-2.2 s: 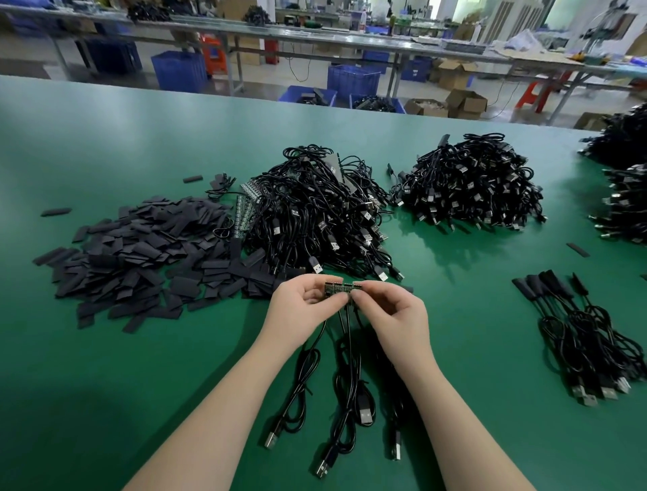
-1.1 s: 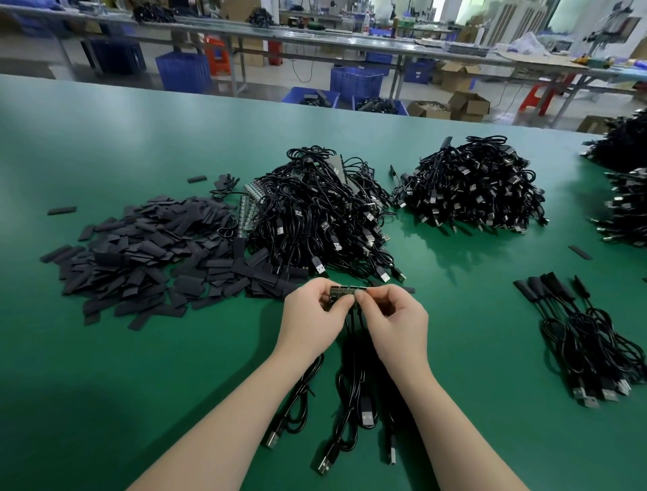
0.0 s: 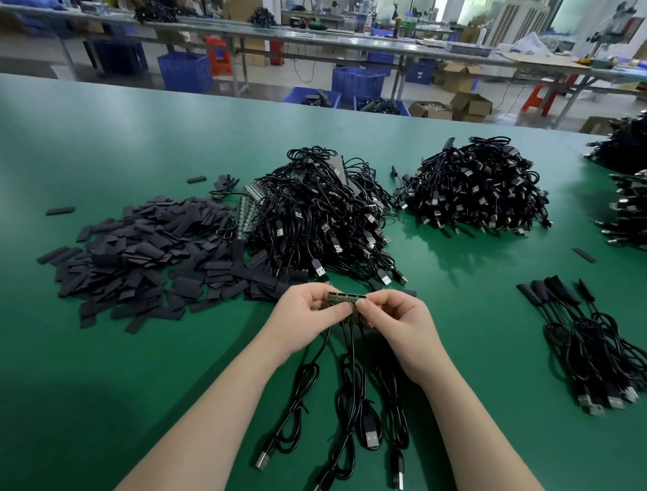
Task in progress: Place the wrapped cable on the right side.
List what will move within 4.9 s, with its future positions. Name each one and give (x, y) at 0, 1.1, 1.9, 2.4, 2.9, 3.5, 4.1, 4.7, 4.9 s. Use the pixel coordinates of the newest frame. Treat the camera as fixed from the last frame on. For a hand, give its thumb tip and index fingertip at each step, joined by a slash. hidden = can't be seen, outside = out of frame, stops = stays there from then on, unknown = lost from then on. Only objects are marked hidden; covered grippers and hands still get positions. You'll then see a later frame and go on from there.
black USB cable with small circuit board: (393, 403) (368, 220) hidden hidden (256, 331) stops
green circuit board strip with attached cables: (342, 299) (348, 323) stops
flat black heat-shrink sleeve: hidden hidden hidden hidden (331, 215) (370, 294) stops
left hand: (351, 305)/(356, 300) (334, 272)/(313, 232) unknown
right hand: (354, 302)/(355, 307) (375, 207)/(379, 208) (236, 267)/(235, 256) (225, 267)/(217, 264) (323, 223)/(332, 203) (367, 292)/(377, 288) (367, 290)/(372, 282) (362, 297)/(364, 286) (363, 298)/(365, 292)

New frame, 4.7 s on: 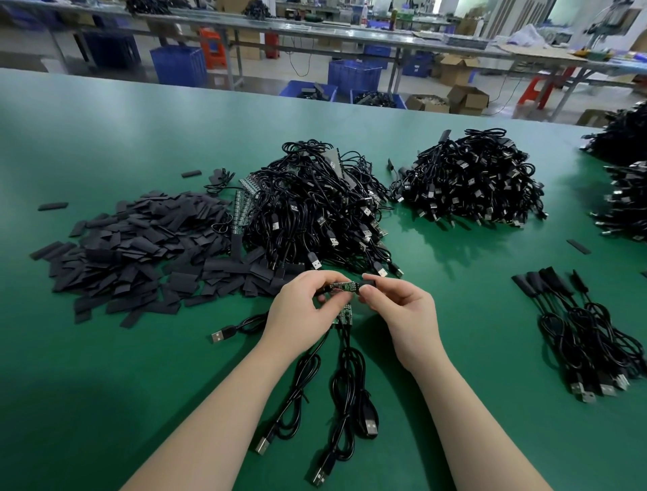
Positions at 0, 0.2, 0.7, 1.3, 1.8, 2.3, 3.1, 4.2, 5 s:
right hand: (358, 289)/(360, 278) (359, 291)/(361, 284) (365, 283)/(365, 277) (374, 282)/(374, 276) (374, 284)/(373, 281) (370, 286)/(369, 283) (368, 283)/(371, 275) (366, 283)/(367, 276) (358, 288)/(361, 280)

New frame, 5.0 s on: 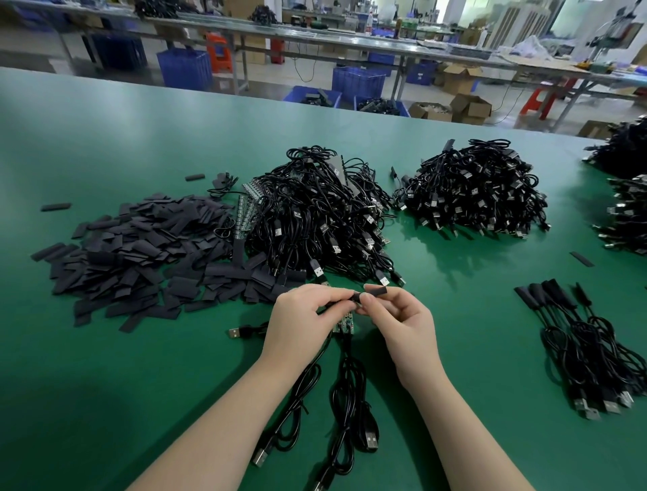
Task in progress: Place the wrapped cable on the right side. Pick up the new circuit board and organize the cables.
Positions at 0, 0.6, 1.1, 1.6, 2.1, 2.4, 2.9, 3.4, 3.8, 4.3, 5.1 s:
black USB cable with small circuit board: (263, 330) (261, 331) (258, 333) (348, 300) (416, 292) (529, 306) (516, 318) (554, 363) stops
black USB cable with small circuit board: (343, 428) (343, 428) (343, 428) (343, 428) (343, 428) (343, 428) (343, 428) (343, 428) (345, 415) (344, 408) (348, 386)
green circuit board strip with attached cables: (344, 325) (344, 325) (344, 325) (344, 325) (344, 325) (344, 325) (344, 325) (341, 322) (354, 309) (350, 295) (344, 296)
flat black heat-shrink sleeve: (370, 295) (367, 290) (361, 286) (389, 282) (491, 254) (501, 267) (501, 303) (521, 299) stops
left hand: (349, 302)/(353, 287) (347, 304)/(349, 287) (342, 297)/(344, 284) (351, 303)/(352, 293) (348, 291)/(348, 278) (335, 288)/(343, 283) (328, 286)/(336, 279) (336, 306)/(341, 302) (353, 303)/(354, 294) (354, 303)/(359, 292) (348, 303)/(350, 305)
right hand: (361, 297)/(363, 289) (360, 298)/(373, 266) (351, 306)/(372, 263) (377, 288)/(368, 297) (454, 266)/(447, 268) (523, 294)/(523, 290) (537, 354)/(516, 312) (336, 330)/(346, 293) (349, 321)/(358, 305) (358, 303)/(360, 301) (392, 288)/(392, 295)

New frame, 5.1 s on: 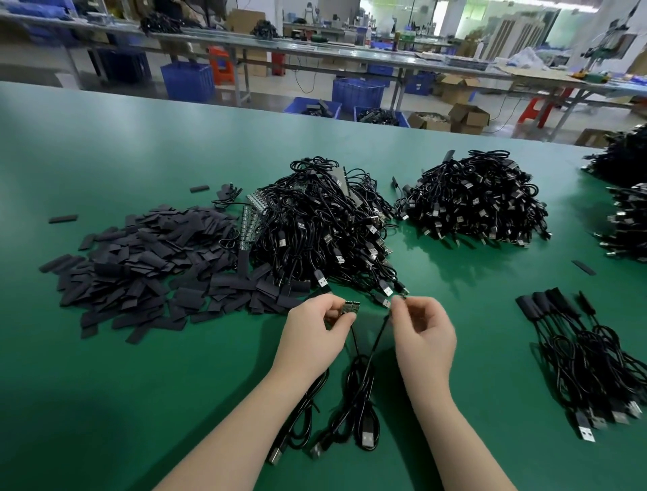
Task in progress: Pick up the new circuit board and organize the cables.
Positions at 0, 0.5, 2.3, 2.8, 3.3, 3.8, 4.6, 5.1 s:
black USB cable with small circuit board: (354, 397) (377, 339) hidden hidden (246, 336) stops
green circuit board strip with attached cables: (349, 307) (349, 332) stops
flat black heat-shrink sleeve: hidden hidden hidden hidden (368, 280) (372, 315) (365, 300) (372, 307)
left hand: (353, 313)/(355, 315) (336, 283)/(334, 258) unknown
right hand: (396, 298)/(396, 305) (447, 259)/(453, 262) (232, 290)/(221, 275) unknown

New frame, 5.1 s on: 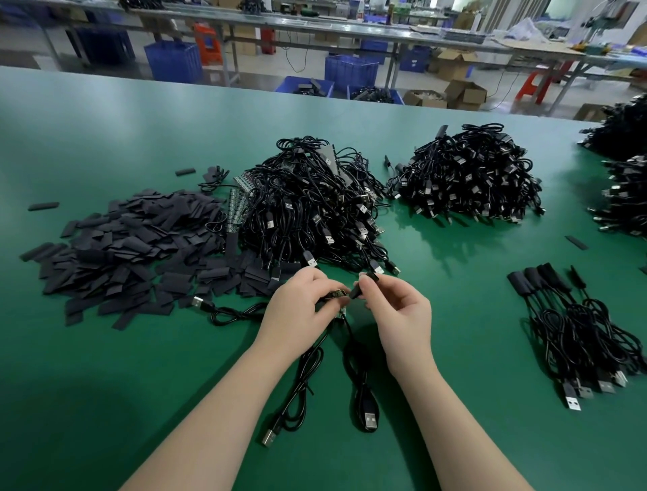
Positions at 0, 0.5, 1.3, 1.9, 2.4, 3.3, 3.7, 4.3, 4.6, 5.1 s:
left hand: (345, 296)/(348, 286) (331, 303)/(338, 276) (337, 292)/(341, 276) (341, 297)/(346, 279) (351, 301)/(354, 282) (346, 299)/(348, 280) (347, 297)/(349, 280) (346, 301)/(348, 282) (347, 301)/(349, 282) (345, 301)/(348, 274)
right hand: (360, 280)/(359, 281) (341, 291)/(341, 291) (357, 283)/(363, 280) (363, 280)/(372, 276) (358, 283)/(365, 279) (355, 285)/(362, 283) (351, 290)/(357, 282) (354, 289)/(360, 281) (353, 289)/(361, 279) (349, 291)/(355, 284)

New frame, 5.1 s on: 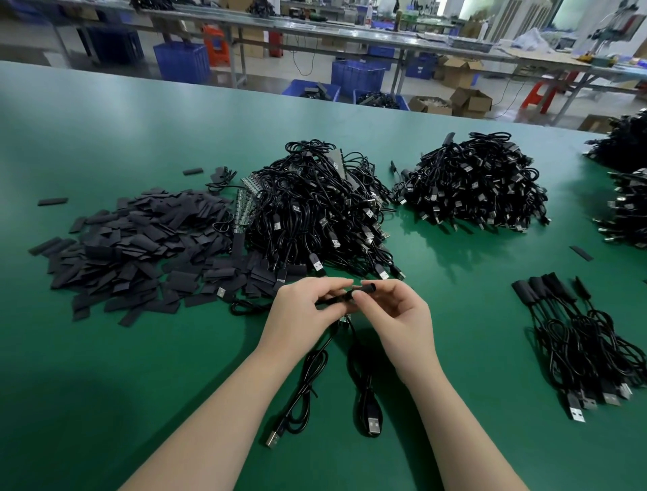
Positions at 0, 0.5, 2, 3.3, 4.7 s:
black USB cable with small circuit board: (249, 308) (254, 309) (258, 310) (340, 296) (342, 296)
flat black heat-shrink sleeve: (362, 290) (366, 288) (368, 289) (376, 283) (389, 279)
right hand: (354, 295)/(361, 288) (361, 289)/(365, 282) (356, 292)/(366, 288) (369, 285)/(363, 294) (370, 283)/(400, 253)

